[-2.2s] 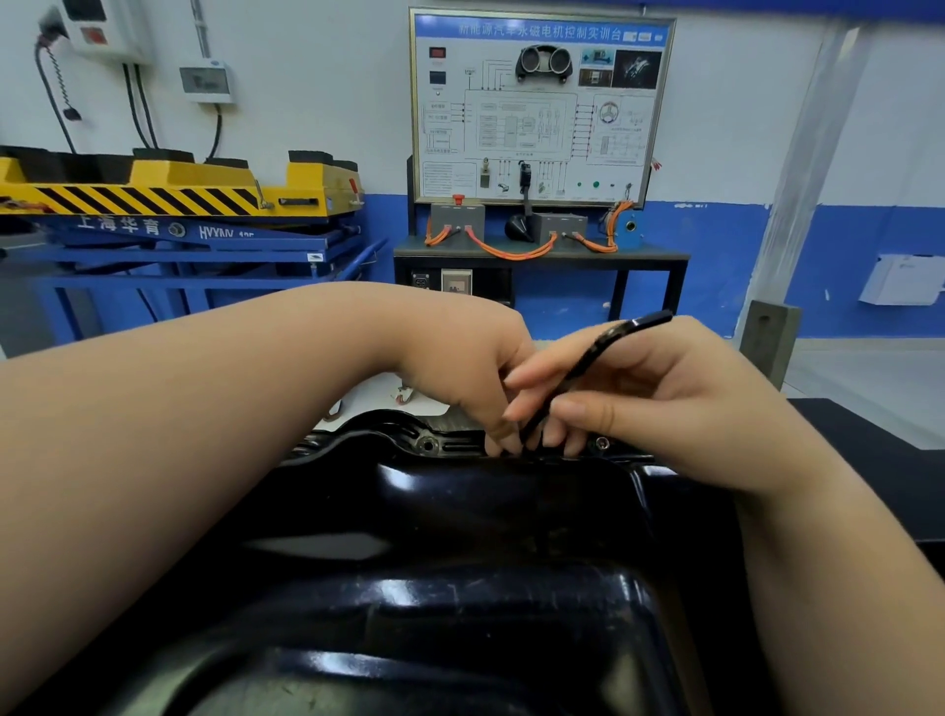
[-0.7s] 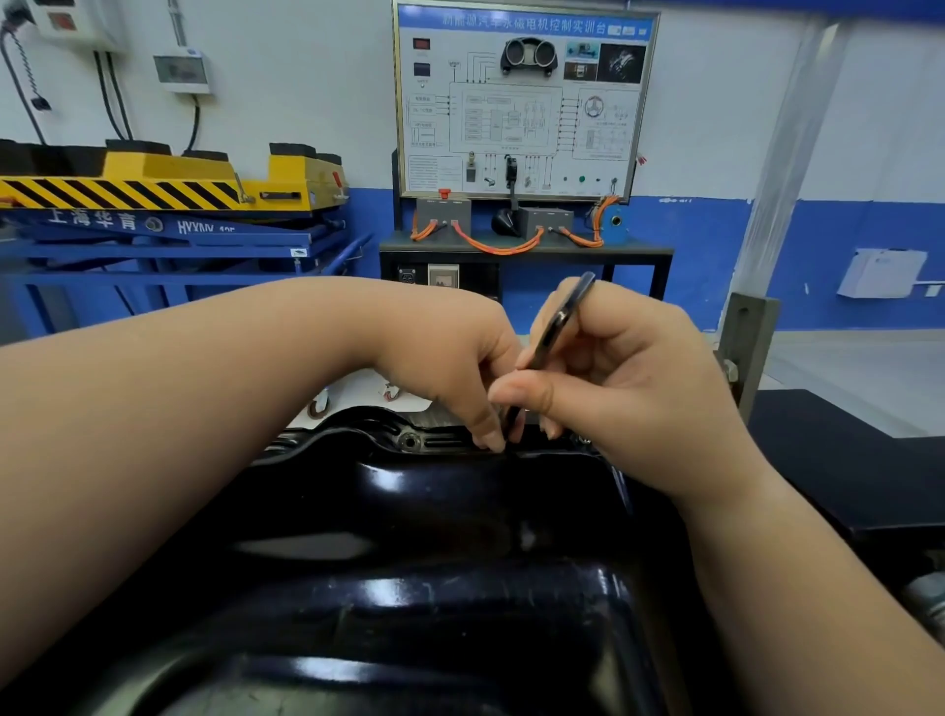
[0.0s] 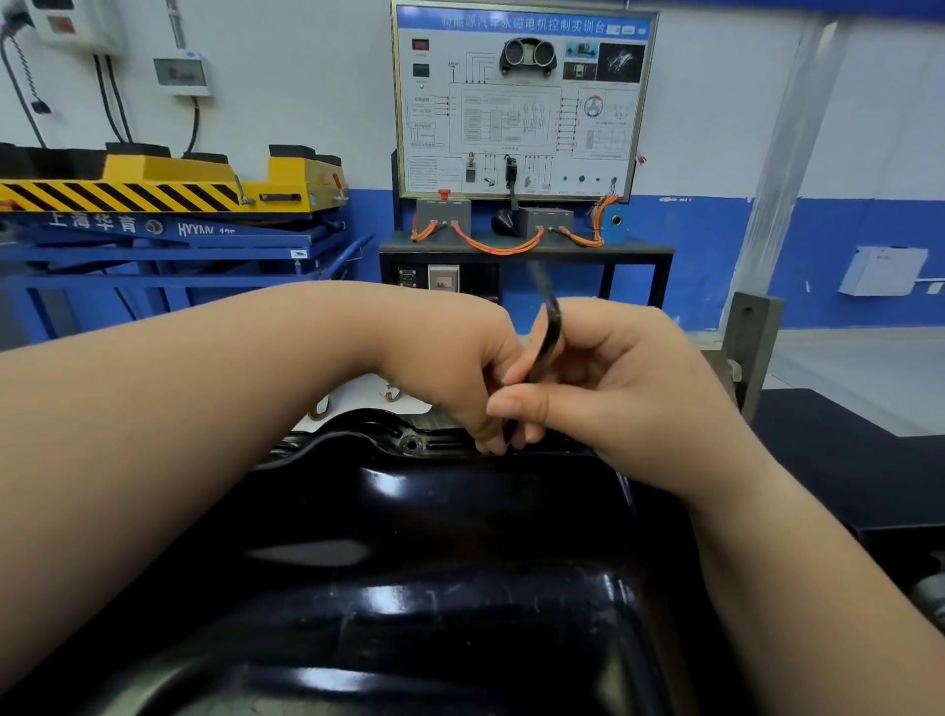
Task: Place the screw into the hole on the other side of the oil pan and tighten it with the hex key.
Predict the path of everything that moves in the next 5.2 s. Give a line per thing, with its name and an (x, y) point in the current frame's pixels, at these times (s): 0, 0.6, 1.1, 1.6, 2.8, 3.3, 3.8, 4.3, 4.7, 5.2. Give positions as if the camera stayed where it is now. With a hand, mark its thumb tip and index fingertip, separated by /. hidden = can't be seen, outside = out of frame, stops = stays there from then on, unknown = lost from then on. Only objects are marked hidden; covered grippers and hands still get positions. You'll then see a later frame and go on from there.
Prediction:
black L-shaped hex key: (545, 348) (540, 361) (555, 353) (548, 369) (560, 432) (591, 415) (553, 372) (553, 361) (530, 365) (529, 355)
left hand: (509, 441)/(519, 432) (502, 439)/(508, 436) (503, 438)/(514, 445) (502, 442)/(491, 427) (498, 431)/(486, 429) (495, 425)/(489, 434) (507, 444)/(525, 440) (524, 440)/(528, 436) (502, 430)/(500, 431) (516, 440)/(509, 415)
right hand: (489, 411)/(513, 390) (509, 396)/(492, 391) (493, 404)/(491, 384) (509, 408)/(496, 396) (560, 429)/(499, 413) (550, 455)/(510, 416) (540, 394)/(508, 375) (491, 396)/(547, 369) (515, 393)/(482, 368) (476, 398)/(517, 373)

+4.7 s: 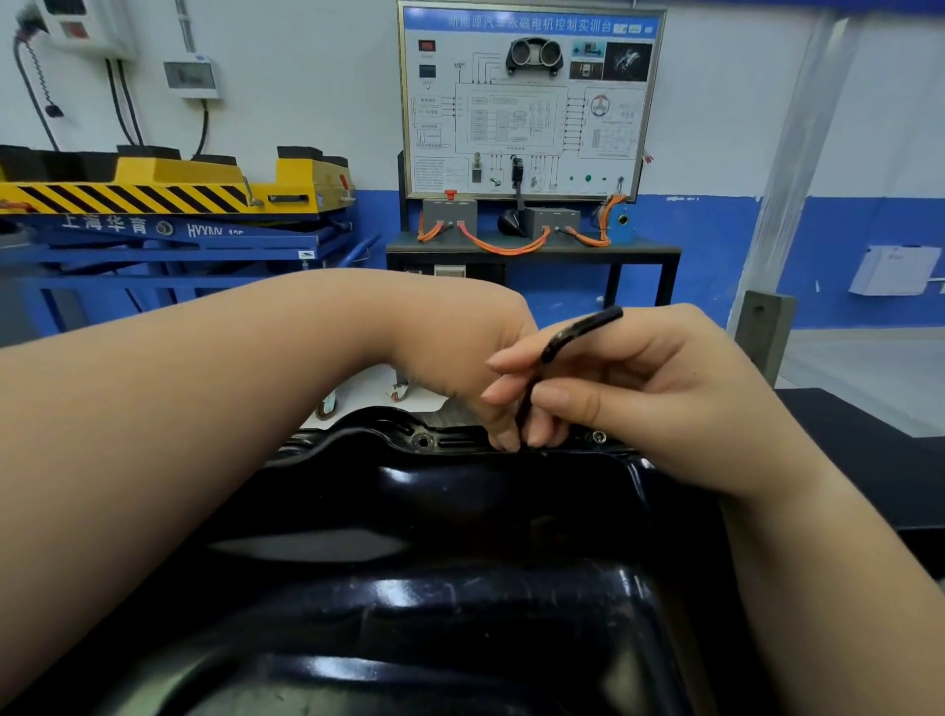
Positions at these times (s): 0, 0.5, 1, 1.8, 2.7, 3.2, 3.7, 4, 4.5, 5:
black L-shaped hex key: (545, 362) (544, 353) (538, 374) (557, 356) (553, 361) (550, 369) (561, 367) (558, 362) (560, 362) (567, 350)
left hand: (515, 428)/(514, 428) (529, 438)/(523, 413) (530, 454)/(538, 437) (535, 448)/(545, 433) (543, 445)/(555, 423) (524, 447)/(534, 429) (533, 431)/(517, 433) (531, 449)/(535, 426) (533, 439)/(526, 434) (537, 441)/(535, 432)
right hand: (530, 390)/(498, 365) (491, 395)/(531, 371) (501, 407)/(511, 395) (511, 400)/(528, 386) (510, 402)/(533, 385) (516, 414)/(526, 389) (535, 395)/(494, 375) (502, 416)/(513, 402) (531, 400)/(498, 379) (504, 405)/(524, 384)

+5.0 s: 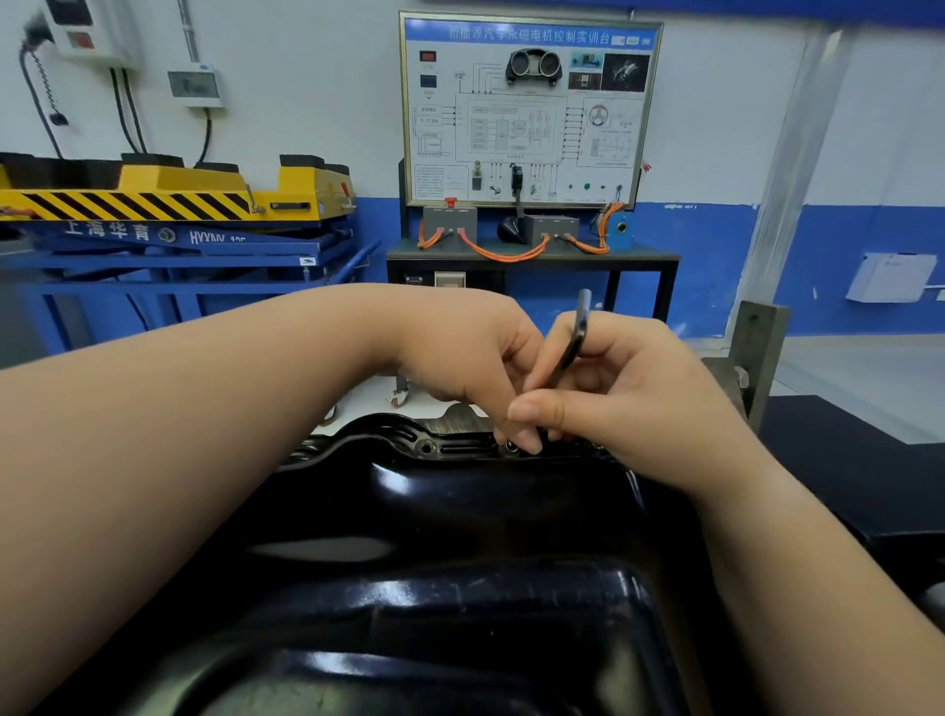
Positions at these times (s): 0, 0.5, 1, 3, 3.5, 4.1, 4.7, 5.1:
black L-shaped hex key: (567, 359) (563, 364) (551, 366) (557, 375) (565, 373) (579, 372) (536, 273) (484, 299)
left hand: (538, 447)/(536, 439) (532, 445)/(538, 438) (530, 434)/(516, 422) unknown
right hand: (506, 413)/(525, 391) (515, 402)/(537, 391) (531, 386)/(506, 366) (501, 372)/(573, 403) (503, 339)/(582, 392) (517, 351)/(512, 414) (463, 308)/(467, 315) (415, 321)/(431, 336)

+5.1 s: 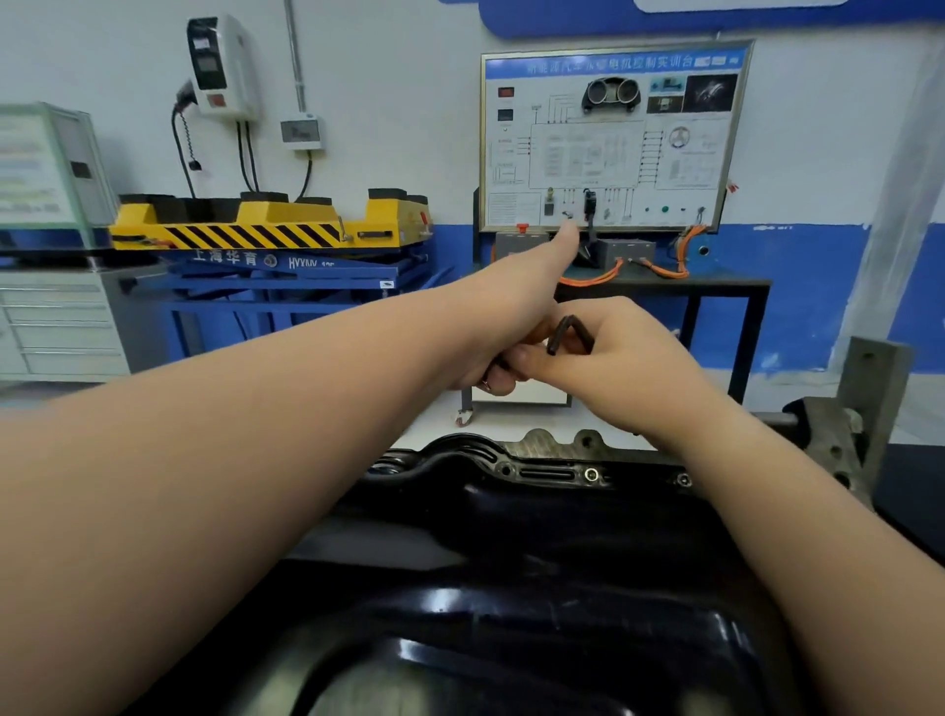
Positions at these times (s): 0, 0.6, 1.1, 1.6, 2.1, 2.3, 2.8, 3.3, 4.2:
black L-shaped hex key: (567, 329) (628, 353) (616, 360) (581, 368) (577, 367) (577, 365) (556, 383) (541, 392) (535, 380)
silver socket-head screw: hidden (526, 354) (511, 431) (500, 437) (510, 455) (504, 453) (506, 455) (505, 452) (506, 465)
left hand: (581, 222)/(570, 323) (542, 340)/(538, 365) (495, 445)/(513, 436) (487, 455)/(504, 456) (500, 472)/(516, 472) (496, 471)/(510, 471) (495, 473)/(512, 471) (490, 471)/(512, 470) (484, 469)/(492, 470)
right hand: (500, 349)/(514, 363) (541, 346)/(540, 345) (581, 305)/(544, 336) (600, 288)/(556, 327) (599, 286)/(556, 331) (596, 291)/(555, 333) (563, 322)/(550, 368) (539, 364)/(527, 387) (516, 403)/(505, 400)

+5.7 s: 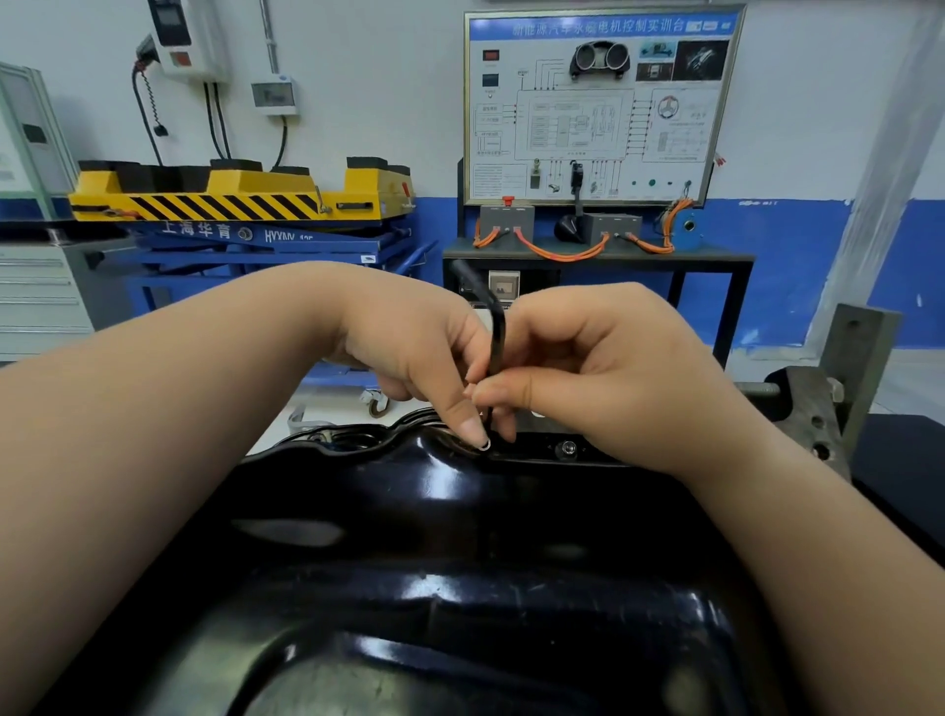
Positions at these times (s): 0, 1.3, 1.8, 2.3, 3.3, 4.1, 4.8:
black L-shaped hex key: (496, 347) (512, 344) (508, 368) stops
left hand: (463, 432)/(464, 415) (483, 439)/(483, 424) (473, 454)/(478, 431) (459, 408)/(455, 392) (484, 439)/(458, 418) (482, 449)/(497, 444) (467, 404)/(468, 403)
right hand: (475, 390)/(488, 379) (489, 384)/(459, 354) (468, 407)/(495, 389) (499, 391)/(458, 372) (491, 385)/(483, 377) (483, 409)/(465, 401) (497, 413)/(453, 391)

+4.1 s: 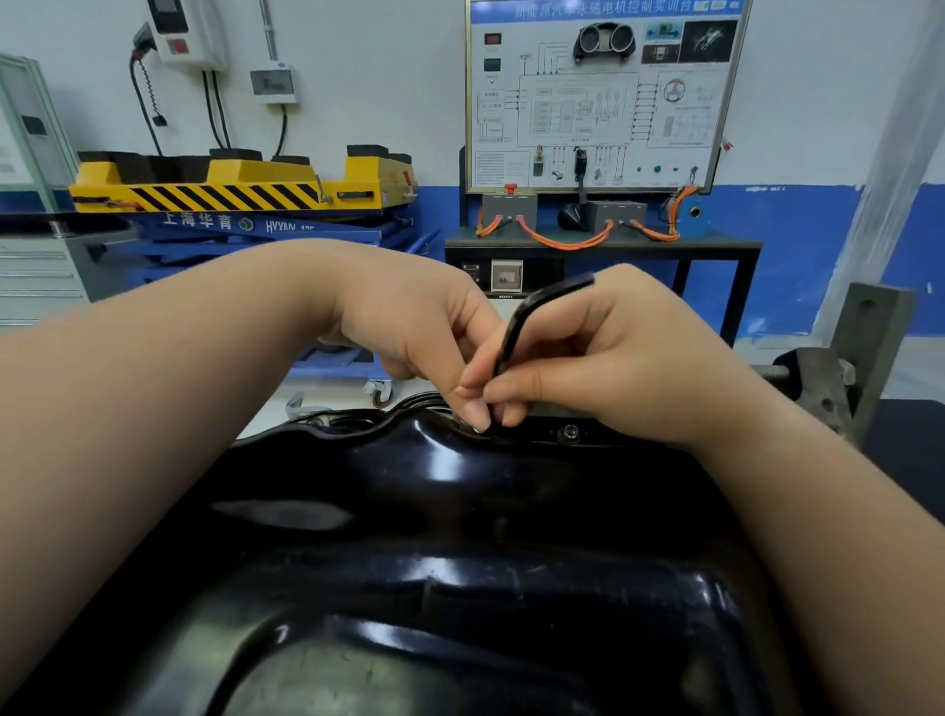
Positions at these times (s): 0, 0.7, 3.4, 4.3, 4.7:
black L-shaped hex key: (508, 344) (508, 341) hidden (493, 349) (488, 347)
left hand: (480, 431)/(496, 426) (466, 387)/(467, 385) unknown

